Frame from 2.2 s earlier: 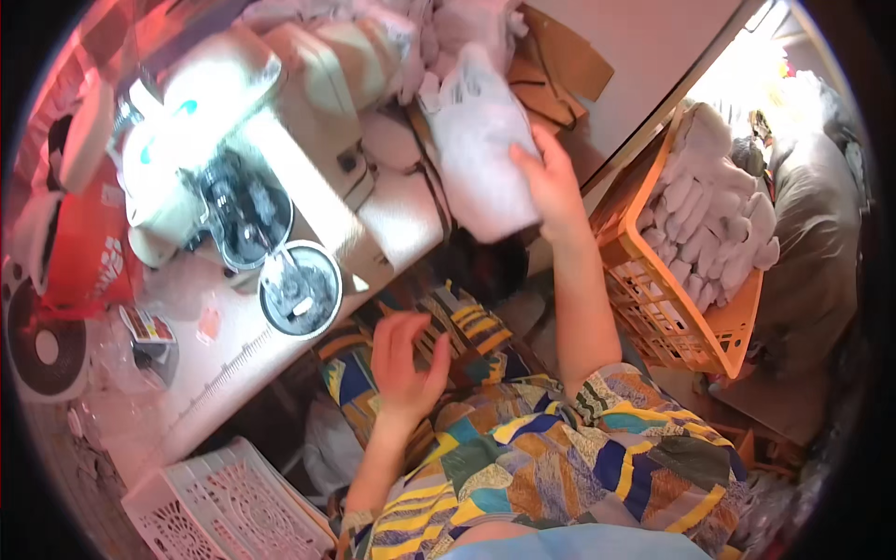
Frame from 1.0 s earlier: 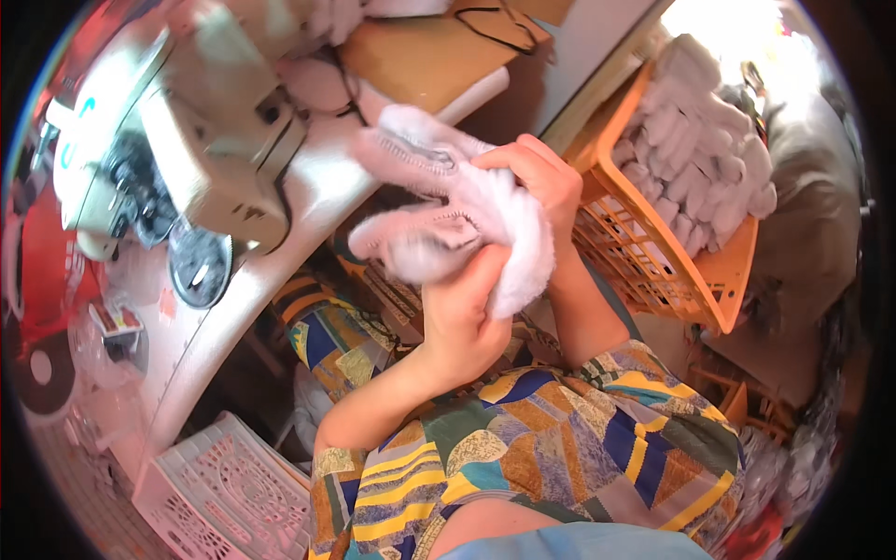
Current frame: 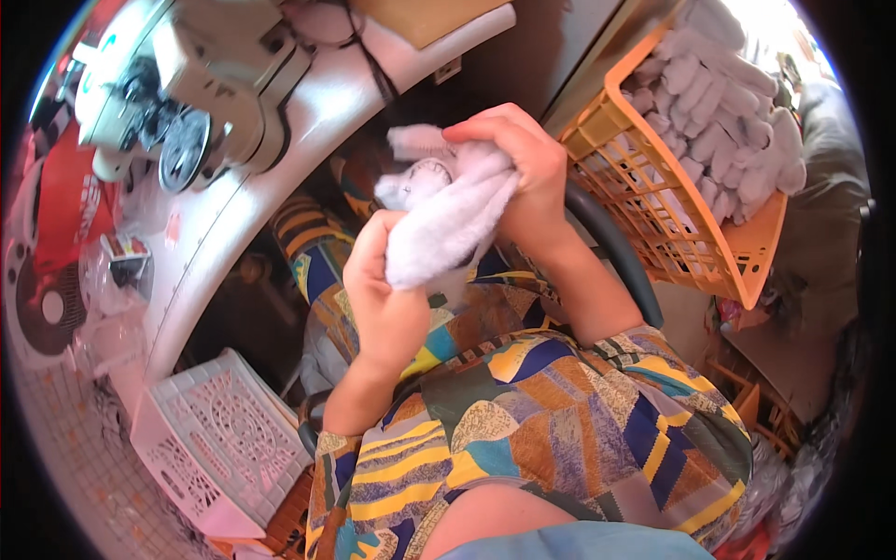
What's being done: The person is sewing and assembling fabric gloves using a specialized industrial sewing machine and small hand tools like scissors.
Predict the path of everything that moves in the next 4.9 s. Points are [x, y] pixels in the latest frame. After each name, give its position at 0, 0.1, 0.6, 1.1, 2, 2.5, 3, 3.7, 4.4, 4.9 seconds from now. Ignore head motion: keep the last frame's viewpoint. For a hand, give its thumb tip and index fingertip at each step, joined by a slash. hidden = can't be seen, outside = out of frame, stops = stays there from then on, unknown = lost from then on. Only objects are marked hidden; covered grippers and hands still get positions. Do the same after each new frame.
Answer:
white fleece glove with black inside: [445, 210] [435, 251] [384, 253] [375, 212] [391, 261] [425, 228] [419, 242] [399, 270] [414, 229] [415, 251]
left hand: [423, 241]/[427, 221] [390, 253]/[409, 211] [322, 251]/[357, 206] [363, 226]/[351, 228] [366, 235]/[367, 214] [416, 268]/[407, 252] [433, 283]/[412, 257] [369, 248]/[359, 224] [406, 269]/[384, 256] [428, 283]/[399, 268]
right hand: [459, 164]/[456, 133] [445, 203]/[439, 164] [450, 217]/[406, 184] [384, 233]/[394, 225] [398, 271]/[336, 194] [414, 185]/[408, 150] [392, 206]/[396, 194] [415, 313]/[338, 200] [409, 170]/[401, 144] [387, 216]/[381, 199]

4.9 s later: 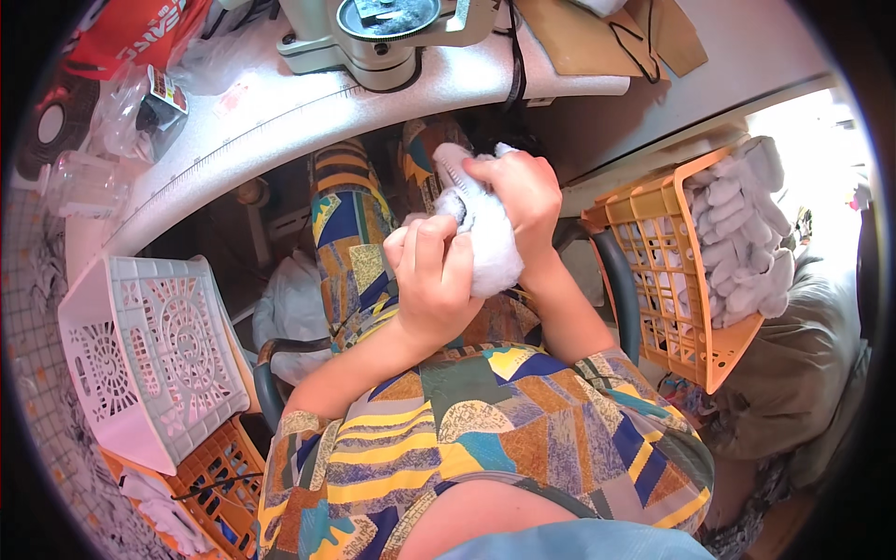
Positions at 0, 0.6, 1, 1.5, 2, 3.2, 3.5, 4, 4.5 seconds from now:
white fleece glove with black inside: [483, 231] [448, 241] [453, 246] [474, 211] [494, 213] [462, 240] [468, 235] [470, 223] [460, 226]
left hand: [473, 266]/[464, 239] [448, 216]/[428, 162] [433, 217]/[426, 195] [456, 226]/[455, 203] [482, 244]/[483, 221] [443, 211]/[452, 193] [441, 216]/[451, 186] [455, 200]/[456, 177] [444, 190]/[445, 179]
right hand: [472, 190]/[479, 172] [460, 254]/[434, 151] [496, 281]/[435, 151] [479, 189]/[489, 151] [479, 195]/[498, 193] [498, 275]/[443, 144] [488, 270]/[441, 148] [455, 260]/[451, 150] [447, 261]/[411, 158]

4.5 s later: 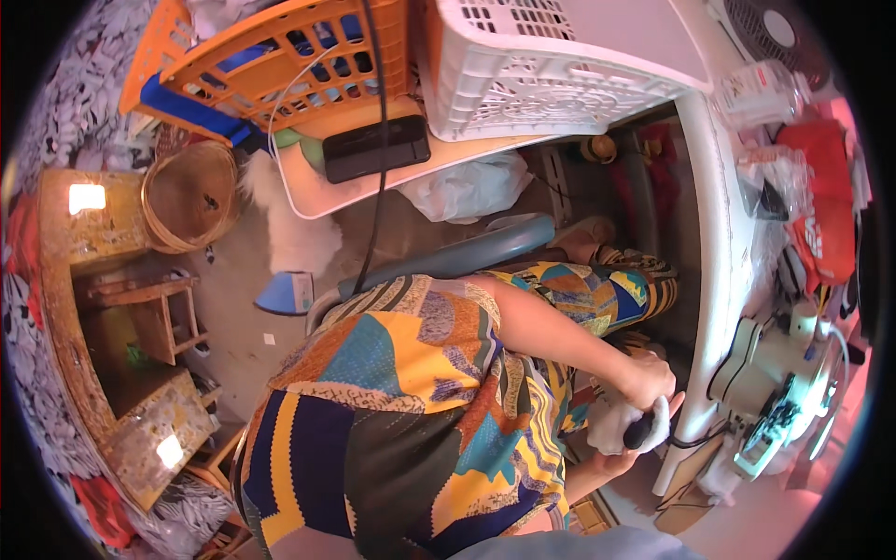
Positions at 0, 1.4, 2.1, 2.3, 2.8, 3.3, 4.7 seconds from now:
white fleece glove with black inside: [630, 424] [642, 416] [670, 416] [663, 418] [656, 457] [638, 434] [652, 445]
left hand: [647, 408]/[650, 405] [638, 425]/[647, 422] [657, 432]/[666, 435] [666, 408]/[684, 400] [630, 453]/[646, 455] [655, 410]/[661, 416] [706, 432]/[710, 399]
right hand: [641, 443]/[679, 400] [668, 421]/[673, 404] [653, 417]/[662, 424] [656, 420]/[668, 429] [679, 437]/[702, 456] [664, 457]/[692, 423] [672, 418]/[672, 405]

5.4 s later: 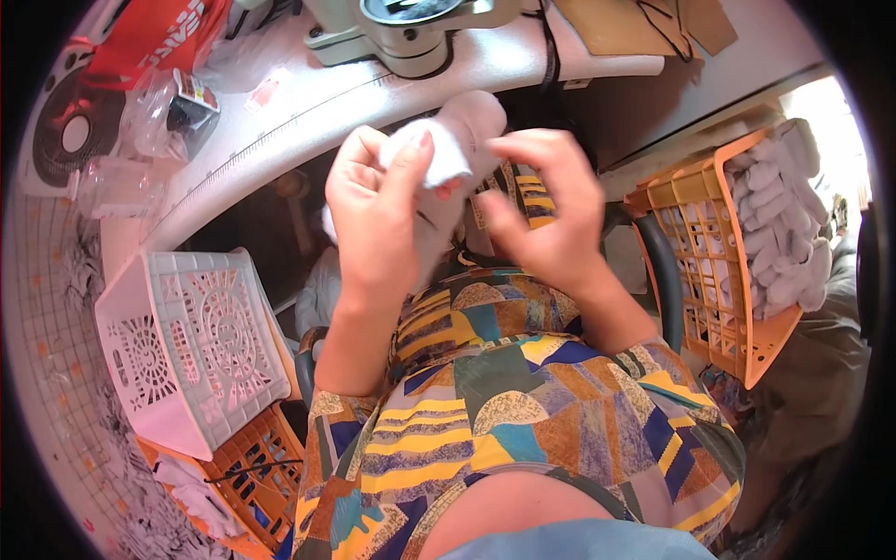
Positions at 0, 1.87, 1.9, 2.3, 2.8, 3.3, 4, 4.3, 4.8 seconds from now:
white fleece glove with black inside: [441, 182] [458, 269] [456, 269] [444, 278] [447, 280] [447, 281] [461, 283] [451, 284] [446, 285]
red-handled thread snips: hidden [515, 202] [499, 208] [477, 208] [478, 212] [482, 213] [481, 217] [487, 222] [487, 229]
left hand: [420, 138]/[413, 155] [434, 214]/[430, 204] [434, 218]/[429, 208] [436, 229]/[425, 208] [439, 234]/[428, 212] [439, 237]/[428, 215] [452, 249]/[441, 230] [445, 251]/[441, 232] [438, 252]/[433, 228]
right hand: [495, 191]/[502, 152] [512, 210]/[517, 149] [486, 234]/[483, 171] [488, 227]/[468, 184] [497, 228]/[476, 187] [501, 228]/[478, 192] [487, 241]/[471, 200] [492, 248]/[483, 200] [510, 251]/[479, 204]

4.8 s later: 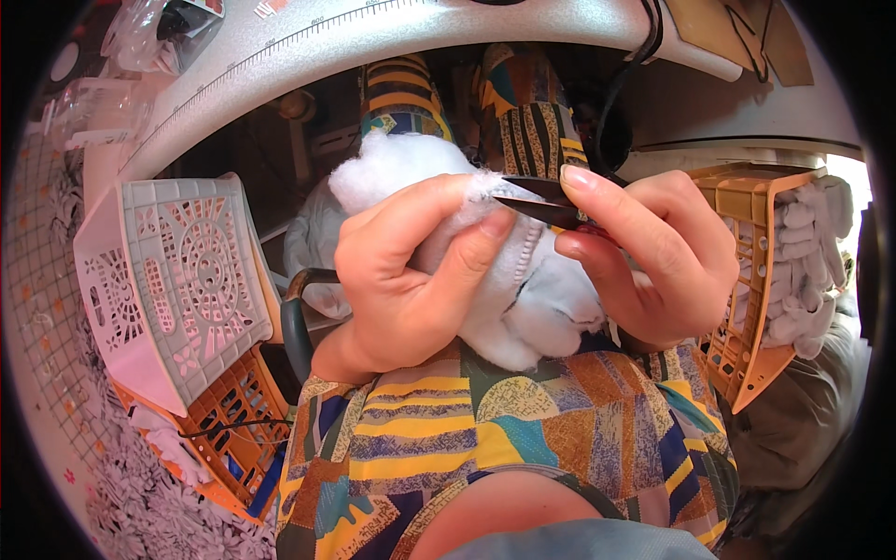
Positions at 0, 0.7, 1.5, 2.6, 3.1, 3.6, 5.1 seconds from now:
white fleece glove with black inside: [504, 269] [496, 266] [496, 264] [448, 189] [479, 132] [494, 134] [495, 104]
red-handled thread snips: [567, 207] [567, 220] [574, 201] [824, 297] [549, 219] [585, 216] [533, 178]
left hand: [500, 223]/[499, 191] [488, 220]/[490, 197] [501, 231]/[508, 199] [291, 105]/[313, 104] [326, 104]/[340, 91] [342, 125]/[356, 110] [345, 121]/[371, 107]
right hand: [578, 236]/[576, 179] [566, 244]/[585, 196] [510, 233]/[541, 174] [836, 300]/[834, 308] [583, 197]/[533, 253] [521, 218]/[558, 128] [510, 201]/[529, 171]

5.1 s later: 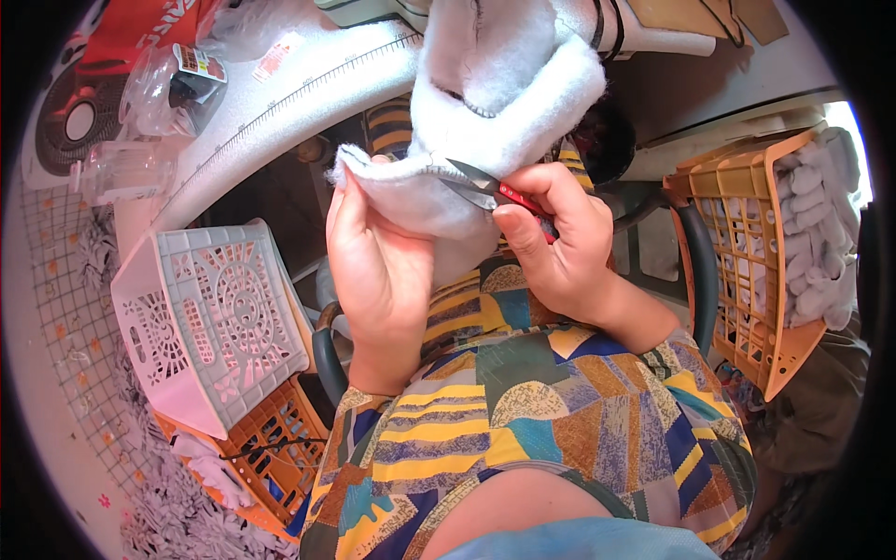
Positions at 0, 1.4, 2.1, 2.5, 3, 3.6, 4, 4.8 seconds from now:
white fleece glove with black inside: [469, 133] [455, 116] [491, 73] [479, 40] [492, 36] [514, 59] [480, 17] outside
left hand: [341, 168]/[361, 154] [476, 176]/[401, 105] outside outside outside outside/[408, 3] outside outside
right hand: [483, 220]/[503, 189] [504, 135]/[513, 113] [492, 2]/outside outside outside outside outside outside

